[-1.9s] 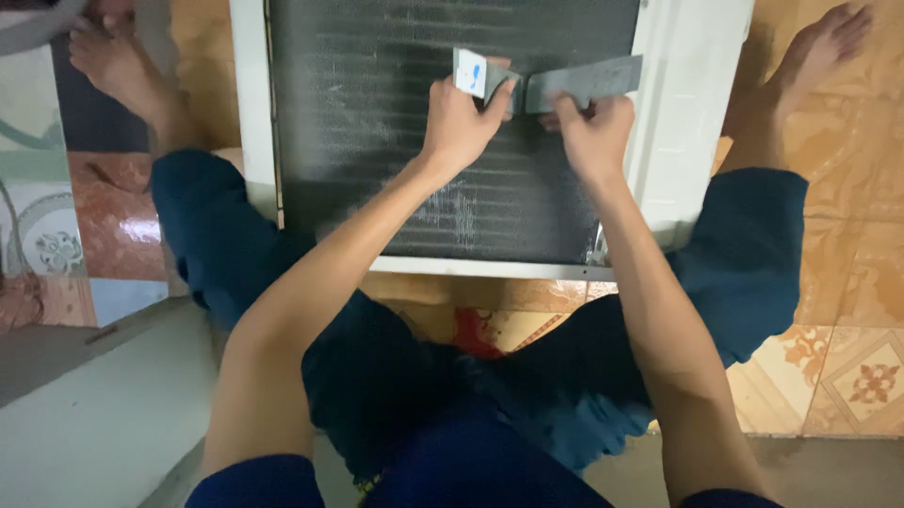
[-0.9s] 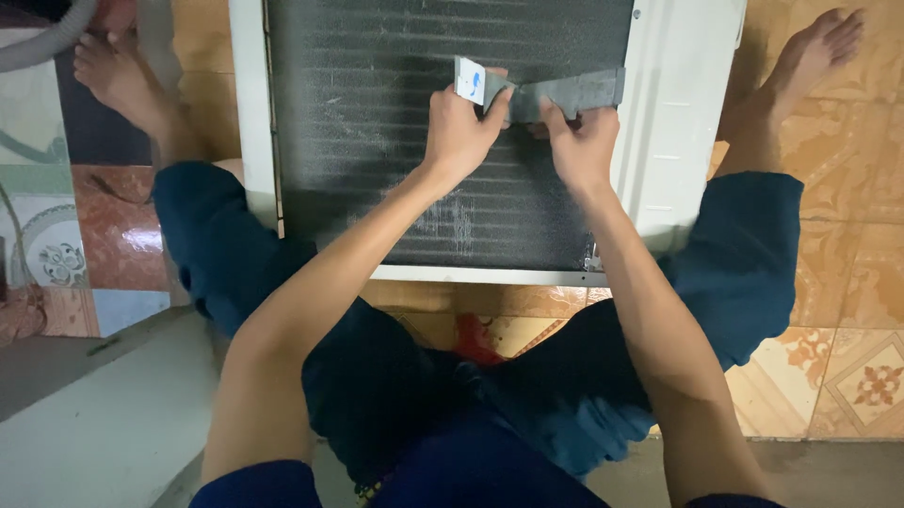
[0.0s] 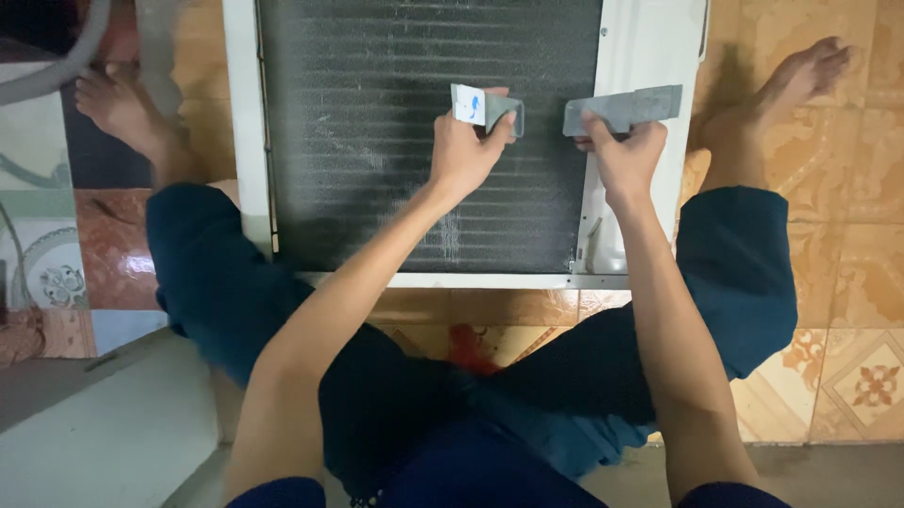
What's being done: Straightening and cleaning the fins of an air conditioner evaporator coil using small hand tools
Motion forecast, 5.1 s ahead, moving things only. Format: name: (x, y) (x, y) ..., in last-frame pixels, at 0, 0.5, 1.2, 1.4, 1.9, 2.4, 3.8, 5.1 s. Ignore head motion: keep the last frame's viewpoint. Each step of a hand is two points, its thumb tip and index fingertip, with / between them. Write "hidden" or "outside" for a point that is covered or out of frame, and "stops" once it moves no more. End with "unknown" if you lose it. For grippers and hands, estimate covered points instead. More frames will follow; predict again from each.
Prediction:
bent metal strip with white and blue label: (487, 110) (517, 114) (518, 115) (518, 117) (517, 116) (528, 109) (510, 105) (526, 96)
plain grey metal strip: (621, 110) (617, 112) (619, 113) (612, 115) (608, 113) (598, 112) (648, 106) (669, 90)
left hand: (509, 121)/(505, 92) (536, 120)/(534, 96) (537, 120)/(536, 97) (537, 120)/(537, 98) (536, 122)/(534, 103) (550, 107)/(535, 132) (533, 104)/(529, 86) (545, 103)/(543, 80)
right hand: (590, 116)/(594, 120) (584, 120)/(590, 132) (587, 120)/(592, 132) (581, 122)/(586, 132) (577, 121)/(582, 129) (567, 115)/(581, 160) (614, 109)/(616, 128) (640, 93)/(635, 103)

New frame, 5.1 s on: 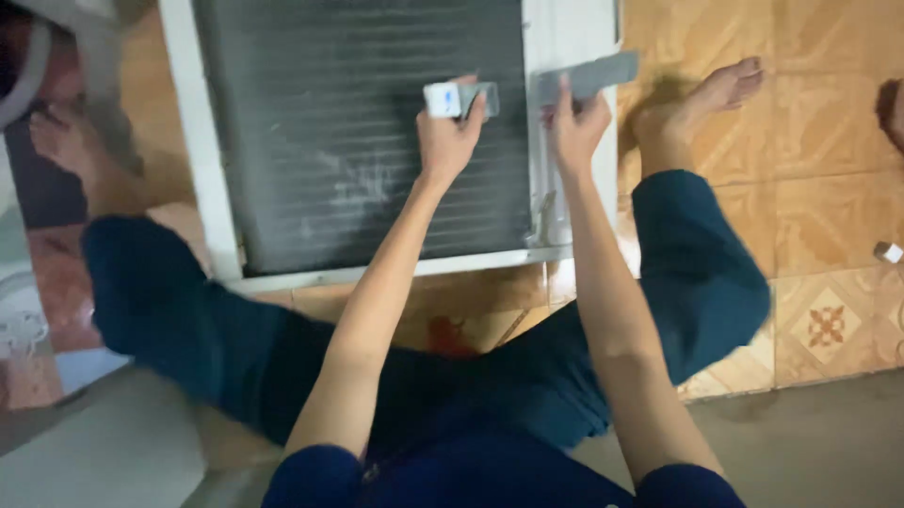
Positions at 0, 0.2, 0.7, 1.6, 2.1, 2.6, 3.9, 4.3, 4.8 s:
bent metal strip with white and blue label: (462, 100) (457, 111) (449, 102) (468, 46) (470, 44) (469, 37) (456, 30) (392, 50) (383, 73)
plain grey metal strip: (589, 78) (581, 74) (582, 70) (547, 46) (534, 47) (532, 39) (550, 38) stops
left hand: (480, 104)/(474, 83) (476, 112)/(469, 93) (469, 101)/(463, 83) (483, 57)/(481, 41) (484, 58)/(480, 44) (484, 51)/(480, 35) (472, 41)/(467, 42) (416, 43)/(408, 18) (388, 71)/(388, 34)
right hand: (564, 83)/(562, 93) (559, 78)/(557, 87) (557, 73)/(556, 83) (530, 60)/(535, 77) (519, 57)/(526, 83) (518, 51)/(522, 69) (533, 42)/(530, 62) (522, 48)/(522, 60) (526, 49)/(525, 61)

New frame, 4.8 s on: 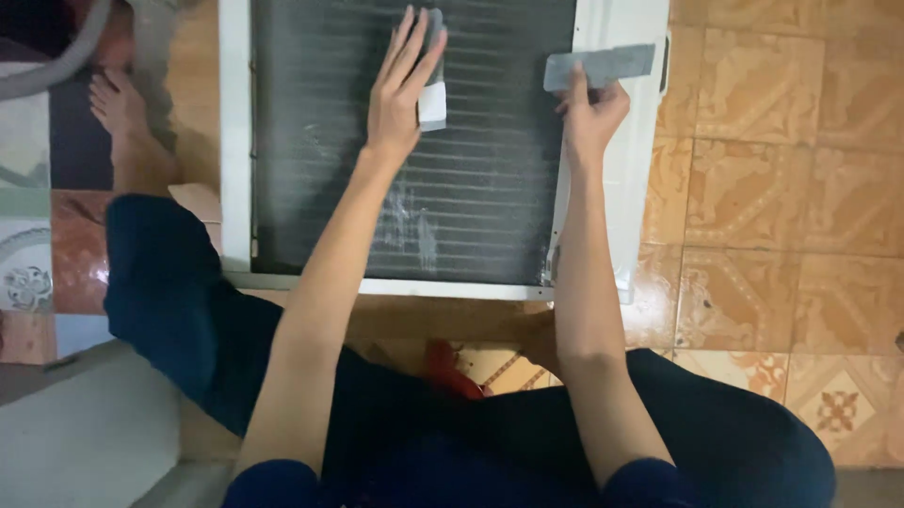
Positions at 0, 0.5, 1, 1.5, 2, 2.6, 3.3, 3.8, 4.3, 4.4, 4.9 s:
bent metal strip with white and blue label: (434, 73) (349, 58) (385, 38) (372, 34) (383, 36) (358, 50) (396, 83) (404, 76) (364, 27) (378, 28) (397, 56)
plain grey metal strip: (599, 66) (618, 64) (628, 69) (626, 72) (626, 69) (630, 68) (631, 70) (633, 68) stops
left hand: (438, 73)/(446, 35) (372, 48)/(365, 20) (421, 38)/(414, 31) (407, 28)/(406, 39) (418, 42)/(411, 49) (380, 46)/(378, 50) (411, 62)/(401, 58) (417, 62)/(419, 59) (395, 23)/outside (405, 28)/(400, 5) (441, 68)/(428, 83)
right hand: (578, 71)/(574, 83) (596, 69)/(595, 78) (597, 69)/(604, 73) (592, 80)/(604, 81) (595, 74)/(603, 78) (599, 73)/(608, 77) (597, 76)/(607, 79) (600, 74)/(610, 78) (601, 69)/(611, 73) (600, 68)/(610, 77) (601, 70)/(608, 82)

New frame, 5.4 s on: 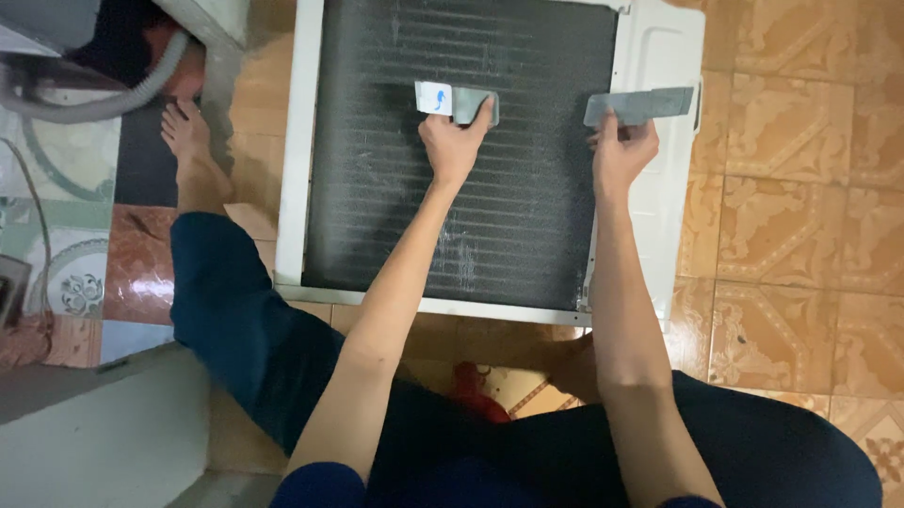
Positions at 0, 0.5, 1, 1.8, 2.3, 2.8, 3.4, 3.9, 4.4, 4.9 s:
bent metal strip with white and blue label: (456, 102) (471, 105) (472, 105) (470, 105) (472, 103) (471, 105) (480, 101) (475, 107) (472, 105) (469, 98)
plain grey metal strip: (638, 106) (563, 106) (555, 109) (550, 109) (548, 109) (548, 110) (546, 110) (555, 112) (550, 110) (550, 105)
right hand: (610, 110)/(617, 113) (538, 117)/(543, 126) (528, 118)/(533, 131) (526, 119)/(535, 139) (524, 121)/(535, 142) (524, 120)/(535, 142) (523, 122)/(530, 141) (529, 120)/(530, 132) (524, 119)/(530, 134) (522, 116)/(529, 130)

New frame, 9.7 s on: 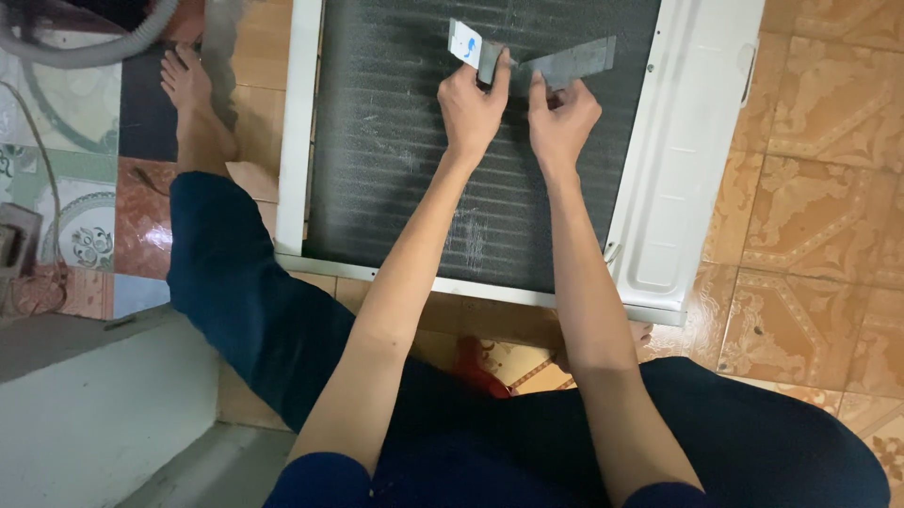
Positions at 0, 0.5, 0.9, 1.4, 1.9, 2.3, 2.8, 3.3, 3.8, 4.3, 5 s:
left hand: (506, 59)/(500, 60) (502, 58)/(499, 53) (504, 58)/(499, 53) (502, 58)/(498, 55) (498, 58)/(495, 50) (498, 59)/(496, 51) (496, 60)/(493, 49) stops

